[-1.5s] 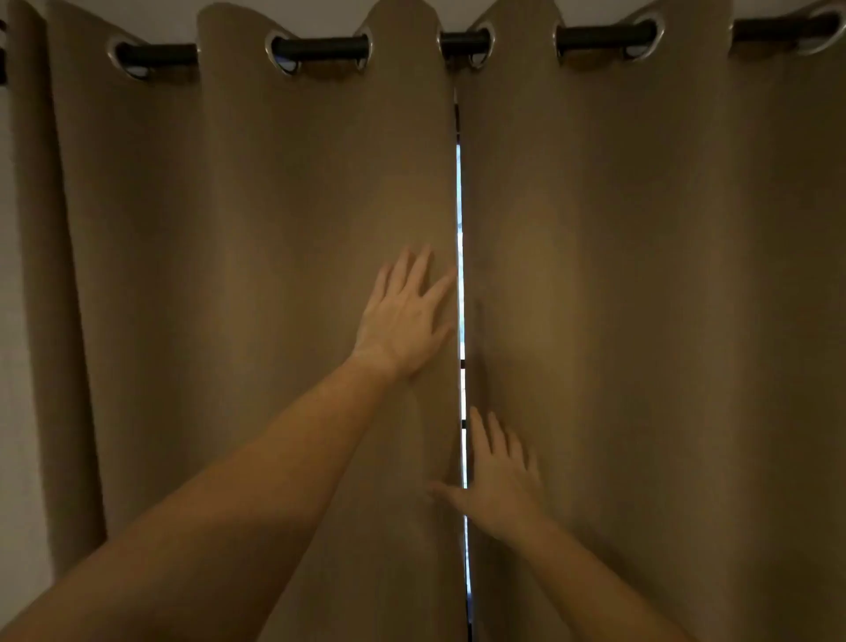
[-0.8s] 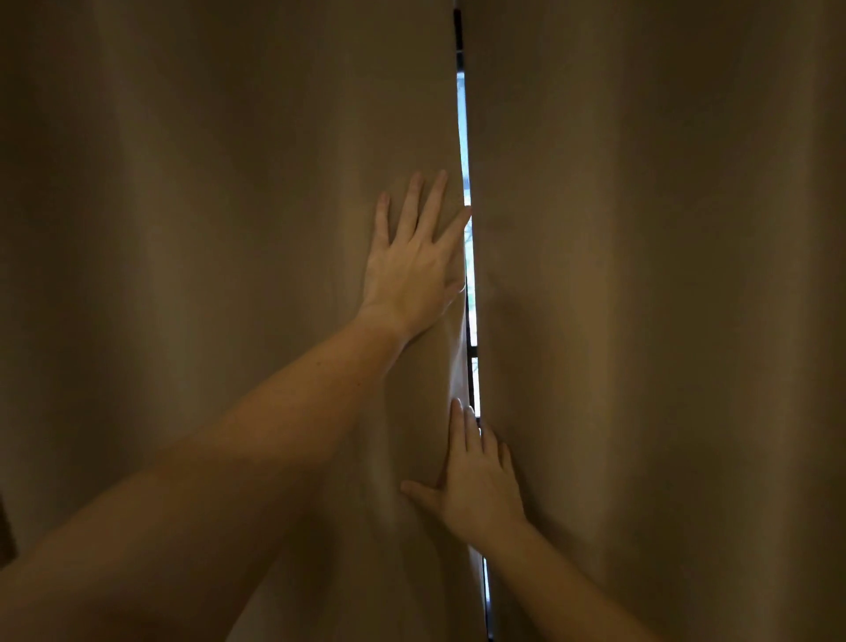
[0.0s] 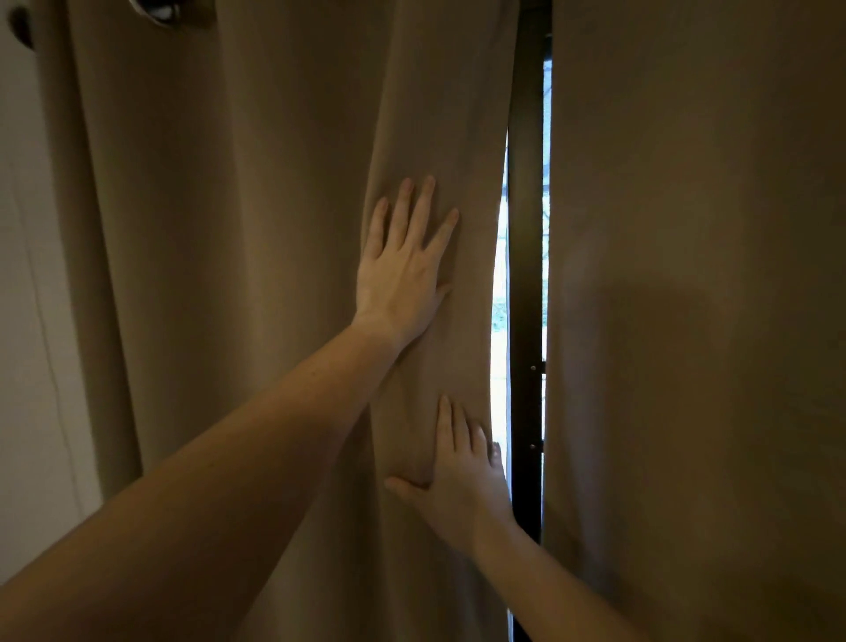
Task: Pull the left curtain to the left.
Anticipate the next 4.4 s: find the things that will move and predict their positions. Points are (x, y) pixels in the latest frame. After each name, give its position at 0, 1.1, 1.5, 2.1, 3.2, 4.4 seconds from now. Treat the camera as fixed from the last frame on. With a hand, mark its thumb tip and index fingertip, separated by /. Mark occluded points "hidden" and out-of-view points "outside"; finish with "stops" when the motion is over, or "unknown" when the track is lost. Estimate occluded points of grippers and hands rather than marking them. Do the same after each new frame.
brown curtain panel: (297, 291) (212, 296) (192, 298) (160, 314) (149, 322) (195, 319)
left hand: (454, 273)/(453, 196) (259, 277)/(254, 218) (202, 281)/(197, 225) (147, 291)/(140, 238) (126, 294)/(121, 243) (280, 284)/(266, 232)
right hand: (386, 470)/(447, 393) (203, 459)/(264, 379) (143, 462)/(207, 382) (86, 459)/(157, 385) (74, 461)/(139, 391) (246, 494)/(290, 414)

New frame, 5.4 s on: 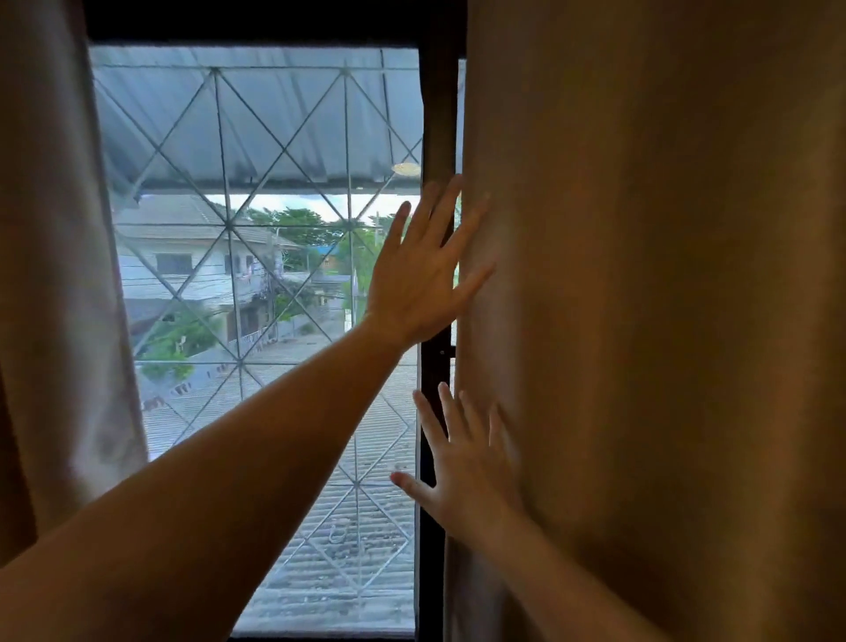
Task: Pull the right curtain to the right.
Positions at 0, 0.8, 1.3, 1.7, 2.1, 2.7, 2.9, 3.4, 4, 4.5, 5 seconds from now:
brown curtain panel: (654, 318) (680, 325) (720, 319) (831, 308) outside outside outside outside outside outside outside
left hand: (491, 256)/(479, 192) (577, 263)/(562, 196) (615, 264)/(600, 198) (707, 263)/(691, 196) (803, 263)/(787, 196) outside outside outside outside outside outside
right hand: (387, 466)/(420, 384) (461, 425)/(493, 366) (501, 433)/(523, 371) (587, 435)/(600, 372) (673, 435)/(684, 372) (727, 423)/(749, 367) (745, 426)/(766, 372) (806, 428)/(810, 371) outside outside outside

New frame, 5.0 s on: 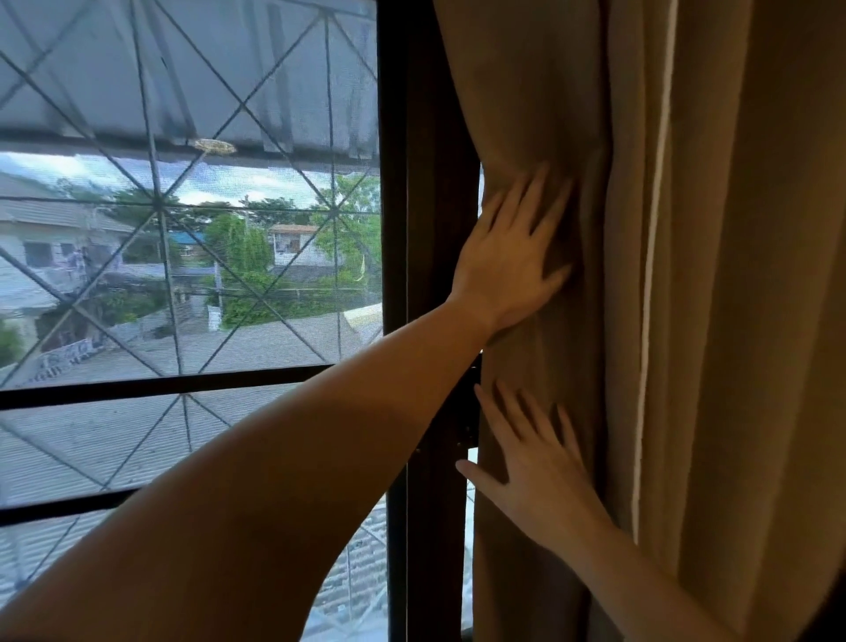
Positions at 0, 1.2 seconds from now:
brown curtain panel: (654, 318) (557, 393)
left hand: (573, 261)/(559, 181) (417, 302)/(409, 211)
right hand: (461, 456)/(481, 382) (257, 565)/(316, 449)

